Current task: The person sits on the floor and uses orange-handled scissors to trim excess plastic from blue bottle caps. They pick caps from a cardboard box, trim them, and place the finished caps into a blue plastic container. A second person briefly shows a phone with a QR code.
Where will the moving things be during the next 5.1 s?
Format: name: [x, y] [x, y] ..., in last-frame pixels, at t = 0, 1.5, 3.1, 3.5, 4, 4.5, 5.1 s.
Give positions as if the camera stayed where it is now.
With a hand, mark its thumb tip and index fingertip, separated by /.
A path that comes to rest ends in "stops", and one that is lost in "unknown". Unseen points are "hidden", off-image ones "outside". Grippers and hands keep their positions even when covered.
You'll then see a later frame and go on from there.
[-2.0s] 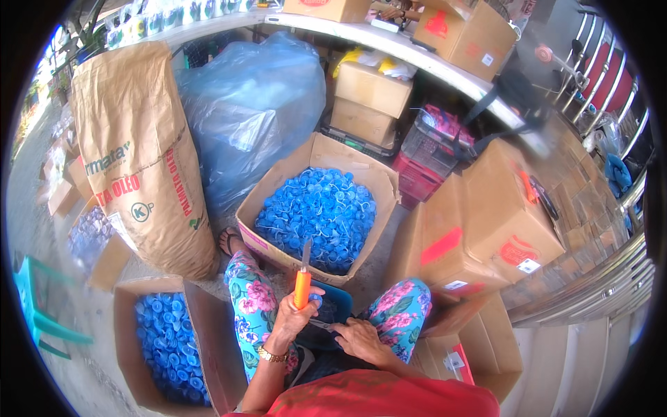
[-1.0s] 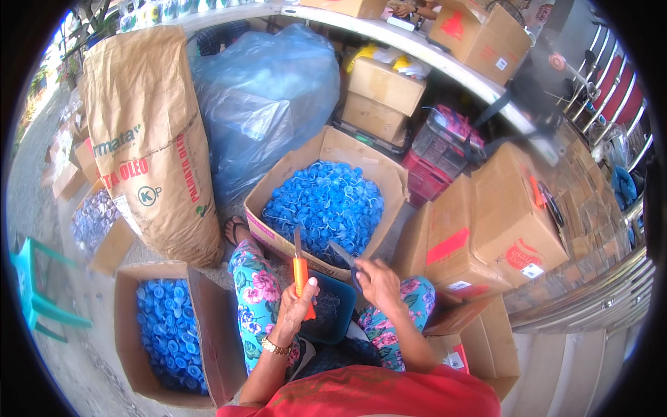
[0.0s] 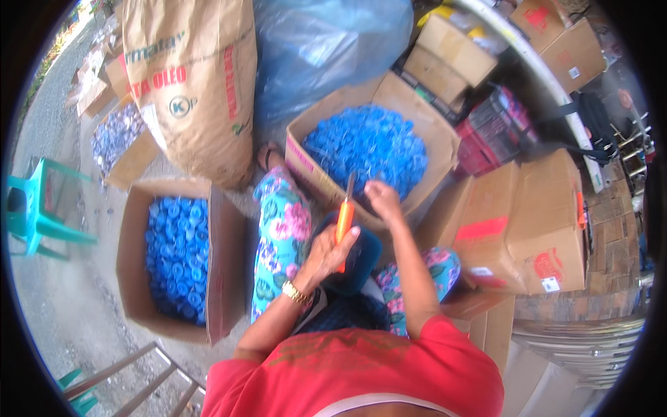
orange utility knife: [346, 216] [393, 288] [375, 285] [372, 282] [373, 281] [400, 279] [401, 279]
blue bottle cap: hidden [377, 269] [346, 256] [348, 249] [346, 250] [355, 241] [356, 250]
left hand: [356, 229]/[346, 240] [379, 260]/[384, 258] [341, 257]/[364, 249] [342, 258]/[368, 247] [341, 261]/[369, 244] [366, 236]/[368, 236] [365, 247]/[360, 244]
right hand: [367, 184]/[366, 184] [382, 270]/[385, 271] [373, 271]/[356, 256] [373, 267]/[355, 249] [370, 266]/[357, 248] [383, 263]/[370, 240] [380, 261]/[374, 241]

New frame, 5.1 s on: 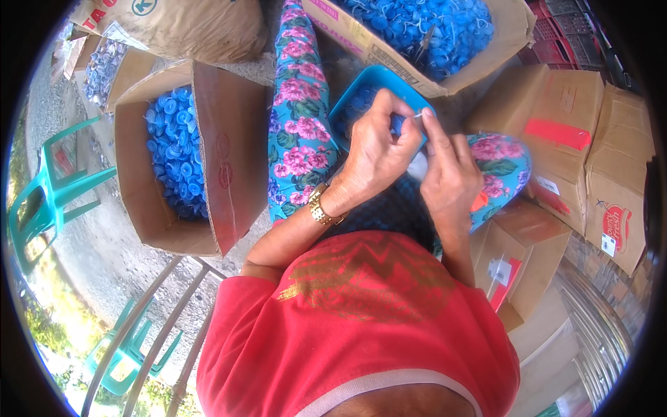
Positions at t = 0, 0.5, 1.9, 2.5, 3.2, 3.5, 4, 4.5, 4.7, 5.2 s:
orange utility knife: [459, 175] [446, 168] [449, 167] [440, 171] [430, 175] [400, 172] [423, 170] [460, 146] [452, 155] [450, 160]
blue bottle cap: [398, 123] [403, 135] [408, 134] hidden hidden hidden hidden hidden hidden hidden
blue bottle cap: hidden hidden hidden hidden hidden hidden hidden [427, 62] [428, 79] [425, 108]
left hand: [411, 120]/[405, 115] [415, 132]/[409, 126] [419, 141]/[420, 136] [411, 158]/[410, 154] [265, 93]/[265, 79] [253, 51]/[248, 36] [382, 29]/[381, 27] [429, 76]/[435, 54] [429, 100]/[436, 65] [429, 135]/[435, 91]
right hand: [432, 142]/[426, 113] [437, 153]/[449, 118] [433, 146]/[448, 110] [476, 122]/[489, 101] [446, 141]/[414, 131] [408, 158]/[380, 151] [424, 158]/[408, 146] [478, 135]/[444, 117] [475, 133]/[432, 101] [479, 143]/[440, 98]

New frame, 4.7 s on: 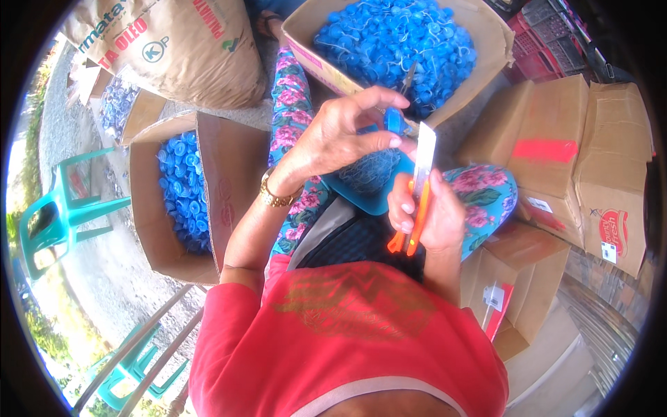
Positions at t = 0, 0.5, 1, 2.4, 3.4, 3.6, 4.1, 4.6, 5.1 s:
orange utility knife: [421, 191] [418, 196] [416, 187] [447, 173] [444, 182] [450, 187] [505, 227] [434, 199] [427, 196]
blue bottle cap: [395, 122] [387, 151] [376, 152] [406, 160] [395, 163] [397, 161] [355, 186] [380, 164] [389, 159]
left hand: [396, 142]/[402, 107] [392, 175]/[396, 134] [387, 171]/[393, 134] [393, 142]/[419, 130] [412, 175]/[417, 165] [414, 173]/[416, 161] [371, 191]/[373, 171] [383, 179]/[399, 145] [373, 150]/[400, 138]
right hand: [441, 167]/[400, 142] [442, 176]/[407, 138] [411, 190]/[414, 150] [432, 170]/[421, 147] [428, 176]/[429, 152] [432, 177]/[458, 144] [522, 183]/[535, 165] [432, 176]/[425, 153] [428, 191]/[421, 153]

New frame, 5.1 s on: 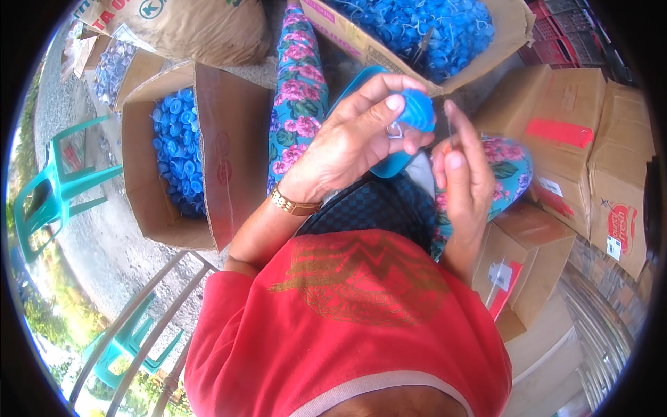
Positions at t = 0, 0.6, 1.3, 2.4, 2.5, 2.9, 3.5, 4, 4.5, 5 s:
orange utility knife: [451, 156] [449, 161] [454, 164] [438, 158] [437, 159] [439, 155] [442, 158] [443, 161] [440, 162] [421, 158]
blue bottle cap: [415, 109] [424, 111] [426, 120] [418, 94] [421, 95] [423, 101] [426, 118] [426, 130] [416, 119] [281, 87]
left hand: [400, 96]/[426, 90] [415, 99]/[444, 85] [413, 110]/[442, 92] [405, 96]/[414, 62] [408, 101]/[417, 65] [418, 109]/[423, 74] [416, 115]/[430, 94] [414, 112]/[438, 110] [413, 129]/[418, 101] [286, 98]/[274, 65]
right hand: [454, 150]/[447, 110] [450, 161]/[446, 113] [464, 149]/[452, 106] [439, 152]/[448, 110] [434, 150]/[448, 110] [435, 146]/[449, 107] [441, 150]/[451, 117] [442, 153]/[449, 123] [449, 132]/[436, 111] [430, 121]/[402, 119]

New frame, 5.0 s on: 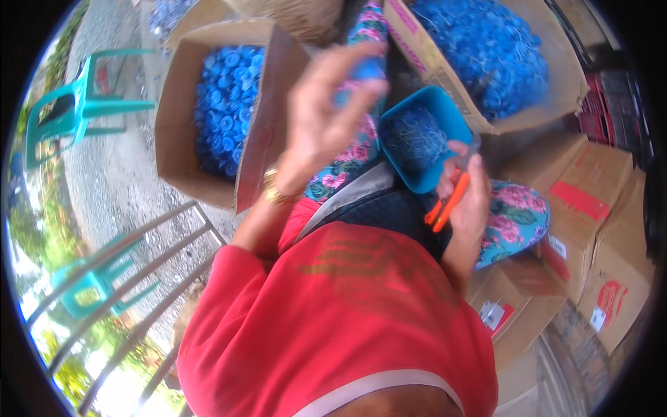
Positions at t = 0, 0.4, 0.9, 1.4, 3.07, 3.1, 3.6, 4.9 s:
orange utility knife: [460, 186] [438, 188] [442, 181] [462, 187] [498, 204] [498, 204] [515, 205] hidden
blue bottle cap: hidden hidden hidden [475, 76] [474, 158] [472, 154] [515, 143] [479, 166]
left hand: [367, 87]/[365, 52] [386, 48]/[398, 34] [462, 58]/[461, 56] [479, 69]/[473, 70] [493, 145]/[517, 123] [494, 138]/[512, 123] [482, 144]/[477, 133] [493, 184]/[490, 186]
right hand: [478, 155]/[453, 145] [446, 150]/[426, 148] [450, 153]/[430, 150] [476, 159]/[456, 151] [482, 179]/[494, 153] [483, 179]/[492, 152] [501, 175]/[513, 146] [553, 186]/[570, 166]

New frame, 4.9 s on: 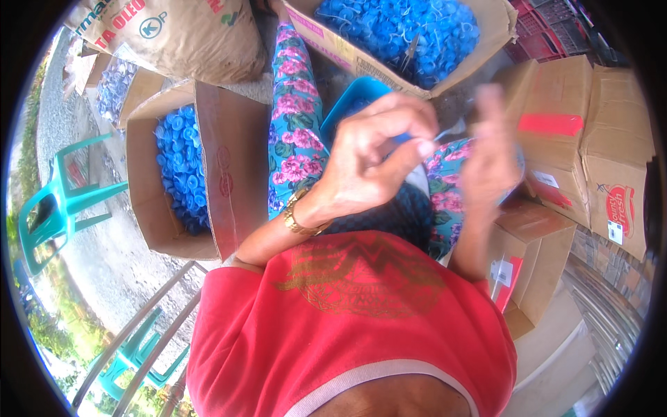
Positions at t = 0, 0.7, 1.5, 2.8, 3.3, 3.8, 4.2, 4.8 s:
orange utility knife: hidden [445, 160] [423, 169] [426, 166] [436, 151] [434, 165] [431, 160] [350, 102]
blue bottle cap: [402, 137] [392, 122] [417, 111] hidden hidden hidden hidden hidden
blue bottle cap: hidden hidden hidden hidden [421, 67] [424, 100] [398, 83] [360, 129]
left hand: [423, 147]/[423, 150] [376, 104]/[406, 106] [406, 112]/[429, 91] [361, 36]/[360, 30] [414, 86]/[432, 50] [423, 127]/[440, 81] [404, 97]/[408, 72] [360, 139]/[369, 125]
right hand: [499, 121]/[507, 92] [442, 142]/[436, 119] [430, 159]/[422, 117] [427, 141]/[415, 128] [446, 129]/[434, 98] [452, 135]/[435, 101] [455, 128]/[428, 103] [409, 50]/[406, 44]

